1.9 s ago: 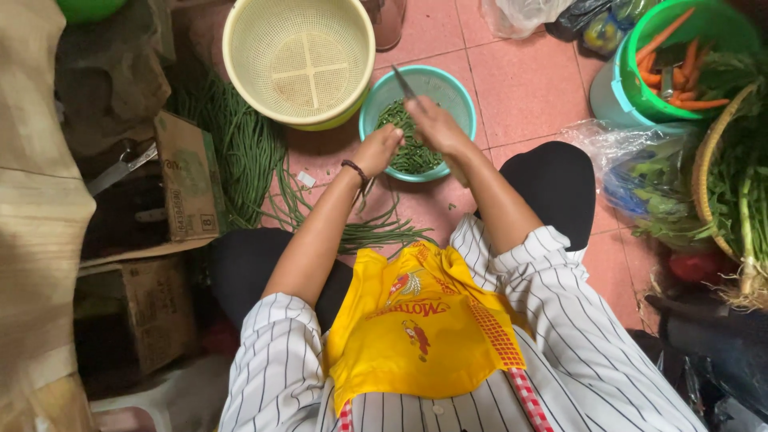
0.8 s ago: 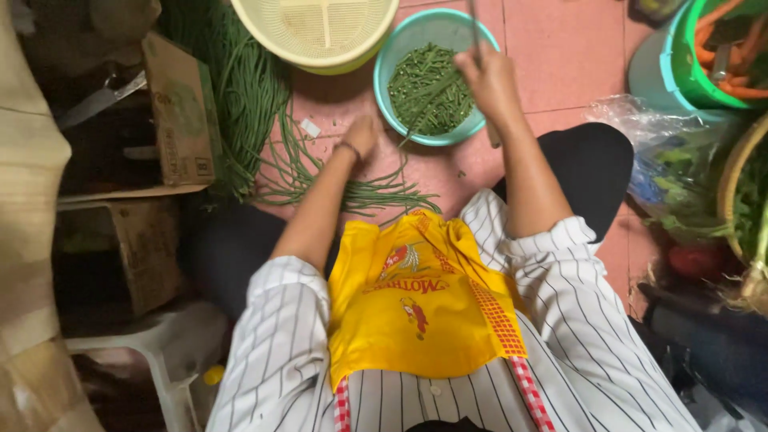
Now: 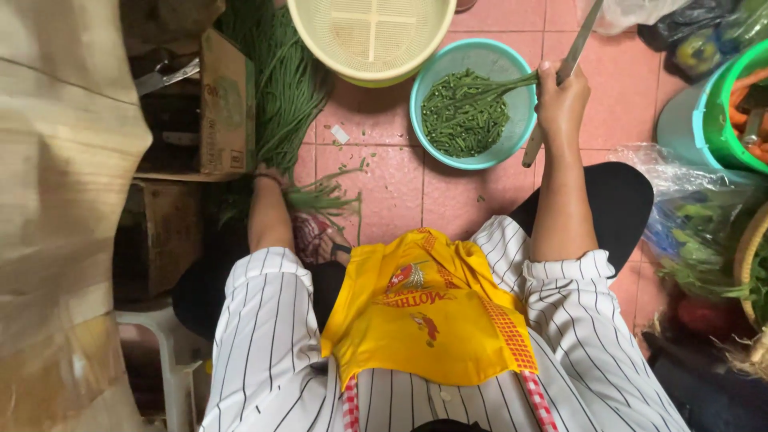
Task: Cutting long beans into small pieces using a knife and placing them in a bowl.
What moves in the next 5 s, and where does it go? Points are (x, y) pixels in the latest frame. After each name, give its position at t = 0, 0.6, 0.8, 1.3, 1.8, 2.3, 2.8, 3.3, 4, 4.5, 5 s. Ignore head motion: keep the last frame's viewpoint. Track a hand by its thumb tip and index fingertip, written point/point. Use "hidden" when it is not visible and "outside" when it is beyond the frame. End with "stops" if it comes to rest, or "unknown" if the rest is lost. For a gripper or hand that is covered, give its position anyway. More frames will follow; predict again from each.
kitchen knife with white handle: (565, 72) (545, 68) (538, 76) (509, 78) (510, 68) (471, 78) (488, 91) (460, 85) (461, 84) (469, 91) (458, 90)
handful of long beans: (494, 90) (493, 91) (485, 95) (471, 94) (460, 79) (450, 93) (444, 103) (444, 92) (426, 102) (443, 101) (439, 105)
loose long bean strands: (314, 196) (342, 216) (342, 225) hidden hidden hidden hidden hidden hidden hidden hidden
left hand: (317, 193)/(317, 193) (331, 205)/(334, 192) (329, 189)/(328, 170) (363, 129)/(370, 116) (461, 86)/(454, 80) (462, 102)/(458, 105) (457, 110)/(447, 118) (459, 101)/(457, 101) (439, 98)/(429, 103) (451, 111)/(452, 102) (445, 108)/(437, 118)
right hand: (545, 62)/(543, 77) (527, 63)/(532, 68) (521, 67)/(528, 74) (491, 69)/(499, 73) (523, 51)/(503, 55) (479, 74)/(470, 85) (472, 83)/(472, 91) (465, 81)/(468, 87) (466, 81)/(456, 77) (454, 91)/(458, 91) (464, 89)/(456, 95)

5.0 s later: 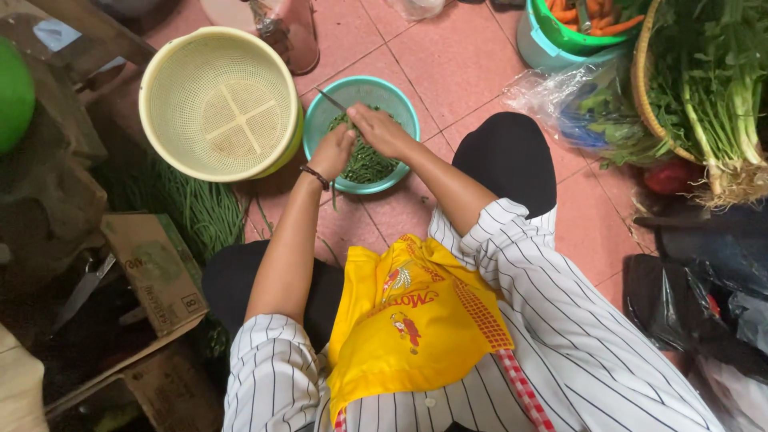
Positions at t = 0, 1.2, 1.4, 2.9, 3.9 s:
kitchen knife with white handle: (348, 114) (354, 109) (364, 105) (358, 96) (365, 103)
handful of long beans: (344, 132) (342, 128) (342, 116) (341, 122) (339, 125)
left hand: (351, 132)/(350, 142) (354, 131)/(350, 123) (355, 124)/(339, 114) (352, 126)/(354, 139) (350, 133)/(346, 138)
right hand: (350, 111)/(351, 117) (343, 110)/(354, 119) (344, 113)/(351, 124) (347, 102)/(356, 96) (347, 108)/(358, 107)

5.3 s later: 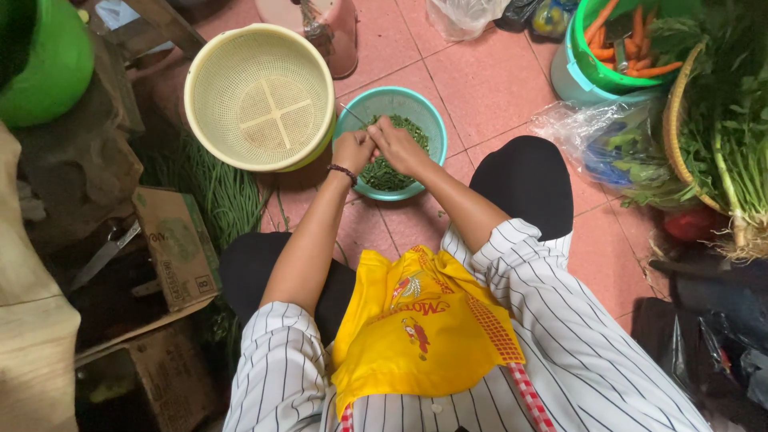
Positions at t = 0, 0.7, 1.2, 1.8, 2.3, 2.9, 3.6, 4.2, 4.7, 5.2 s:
kitchen knife with white handle: (365, 125) (380, 109) (364, 126) (349, 224) (321, 223) stops
cream plastic colander: (259, 97) (259, 97) (259, 97) (259, 97) (257, 81) (257, 105) (231, 116) (346, 102) (384, 130) (386, 129)
clear plastic bag of leafy greens: (607, 145) (607, 145) (607, 145) (607, 145) (607, 145) (607, 145) (627, 133) (622, 129) (631, 161) (606, 197)
left hand: (374, 134)/(376, 148) (373, 140)/(371, 151) (368, 135)/(367, 150) (215, 171)/(198, 167) (252, 144)/(227, 147) (196, 144)/(176, 152) (165, 167)/(154, 175) (268, 133)/(257, 137) (311, 142)/(297, 138) (313, 139)/(300, 134)
right hand: (370, 127)/(379, 133) (377, 117)/(388, 110) (367, 128)/(374, 135) (359, 231)/(360, 228) (346, 180)/(342, 172) (540, 130)/(543, 116) (590, 126)/(574, 141) (564, 160)/(568, 155) (563, 207)/(569, 204) (556, 283)/(566, 277)

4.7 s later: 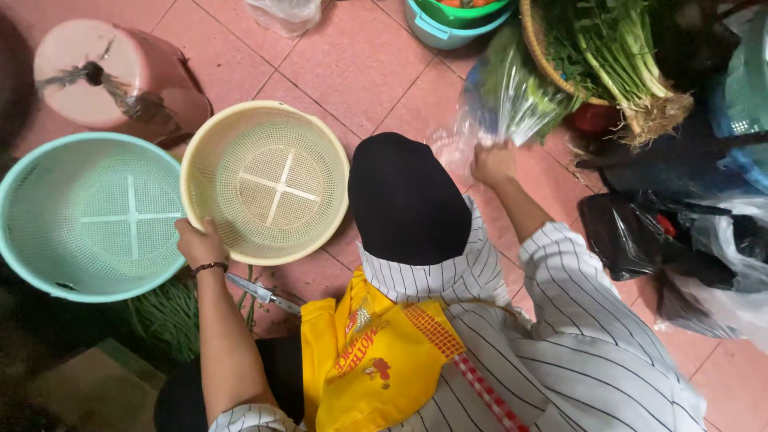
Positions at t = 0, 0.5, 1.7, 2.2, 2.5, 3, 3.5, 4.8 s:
cream plastic colander: (265, 182) (267, 181) (261, 163) (261, 159) (259, 165) (259, 160) (259, 160) (251, 159)
clear plastic bag of leafy greens: (510, 96) (500, 143) (488, 130) (492, 121) (478, 88) (471, 102) (472, 107) (460, 102)
small blue plastic bag: (482, 94) hidden hidden hidden hidden (491, 169) (492, 170) (486, 198)
left hand: (208, 219)/(192, 223) (208, 216)/(192, 218) (181, 207)/(193, 205) (184, 210)/(210, 204) (184, 216)/(207, 208) (190, 212)/(217, 207) (195, 213)/(221, 213) (232, 212)/(256, 205)
right hand: (475, 162)/(479, 156) (496, 237)/(502, 228) (574, 183)/(562, 167) (558, 131)/(556, 117) (531, 119)/(538, 107) (524, 179)/(534, 179) (521, 157)/(525, 156) (515, 188)/(521, 178)

